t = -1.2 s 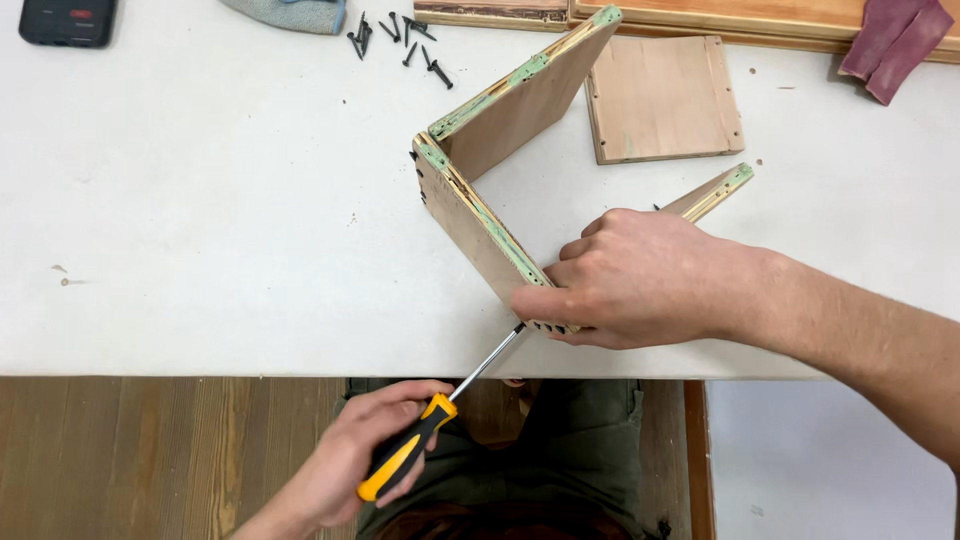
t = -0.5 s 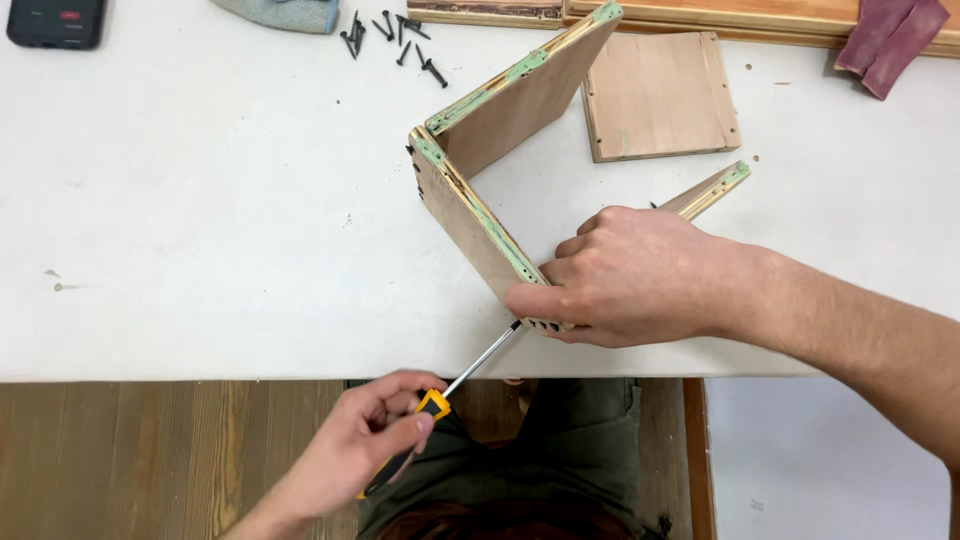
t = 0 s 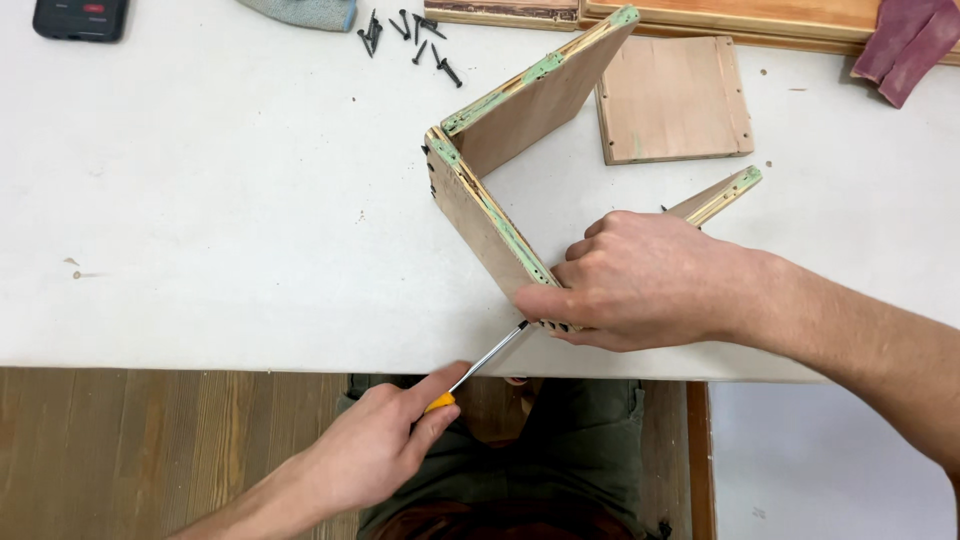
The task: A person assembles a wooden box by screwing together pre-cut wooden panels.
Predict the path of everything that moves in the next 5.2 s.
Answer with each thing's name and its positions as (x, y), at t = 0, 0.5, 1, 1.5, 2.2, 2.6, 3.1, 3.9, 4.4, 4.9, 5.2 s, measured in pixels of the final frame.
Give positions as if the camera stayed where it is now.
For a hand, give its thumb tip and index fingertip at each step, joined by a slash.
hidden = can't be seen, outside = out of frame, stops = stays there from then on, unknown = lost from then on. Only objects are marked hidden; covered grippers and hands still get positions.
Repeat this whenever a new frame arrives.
yellow and black screwdriver: (444, 399) (447, 409) (448, 393) (444, 400) (354, 293) (336, 174) stops
three-sided plywood box frame: (534, 202) (534, 203) (534, 201) (532, 202) (539, 193) (544, 195) (544, 189) (552, 182) (540, 196) (535, 199) (567, 209)
left hand: (453, 409)/(470, 368) (450, 407)/(492, 365) (462, 422)/(482, 355) (460, 399)/(499, 356) (361, 326)/(356, 253) (338, 205)/(321, 147) (335, 208)/(304, 154) (444, 305)/(409, 232) (503, 302)/(454, 201) (478, 298)/(460, 225) (538, 309)/(531, 254)
right hand: (560, 325)/(557, 301) (557, 324)/(558, 300) (562, 325)/(554, 301) (557, 327)/(554, 301) (557, 336)/(502, 252) (580, 330)/(534, 233) (682, 248)/(691, 180) (677, 254)/(700, 199) (618, 301)/(653, 226) (722, 245)/(723, 209) (724, 243)/(717, 233)

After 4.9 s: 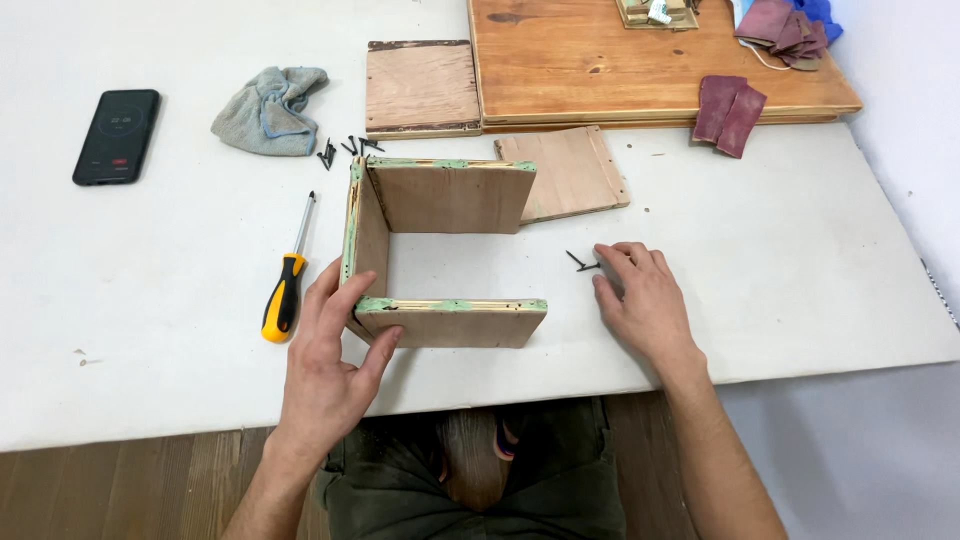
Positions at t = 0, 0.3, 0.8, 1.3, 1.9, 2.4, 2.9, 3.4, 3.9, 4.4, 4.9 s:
three-sided plywood box frame: (425, 252) (428, 250) (434, 247) (427, 238) (415, 245) (398, 245) (388, 256) (398, 246) (374, 269) (379, 269) (385, 264)
square plywood panel with drilled holes: (564, 174) (564, 174) (564, 174) (558, 175) (555, 176) (552, 184) (559, 187) (584, 170) (612, 204) (529, 256) (512, 254)
black screw: (588, 267) (591, 272) (605, 278) stops
left hand: (393, 331)/(369, 275) (426, 326)/(401, 279) (417, 321)/(409, 293) (416, 312)/(404, 291) (407, 313)/(395, 295) (392, 313)/(381, 298) (352, 330)/(343, 308) (417, 310)/(391, 298) (362, 343)/(320, 322) stops
right hand: (601, 277)/(599, 250) (605, 276)/(601, 269) (616, 291)/(616, 287) (574, 184)/(621, 135) (548, 173)/(598, 132) (521, 177)/(585, 119) (559, 144)/(569, 142) (608, 122)/(618, 109) (664, 214)/(683, 184) (560, 294)/(548, 281) (563, 329)/(509, 295)

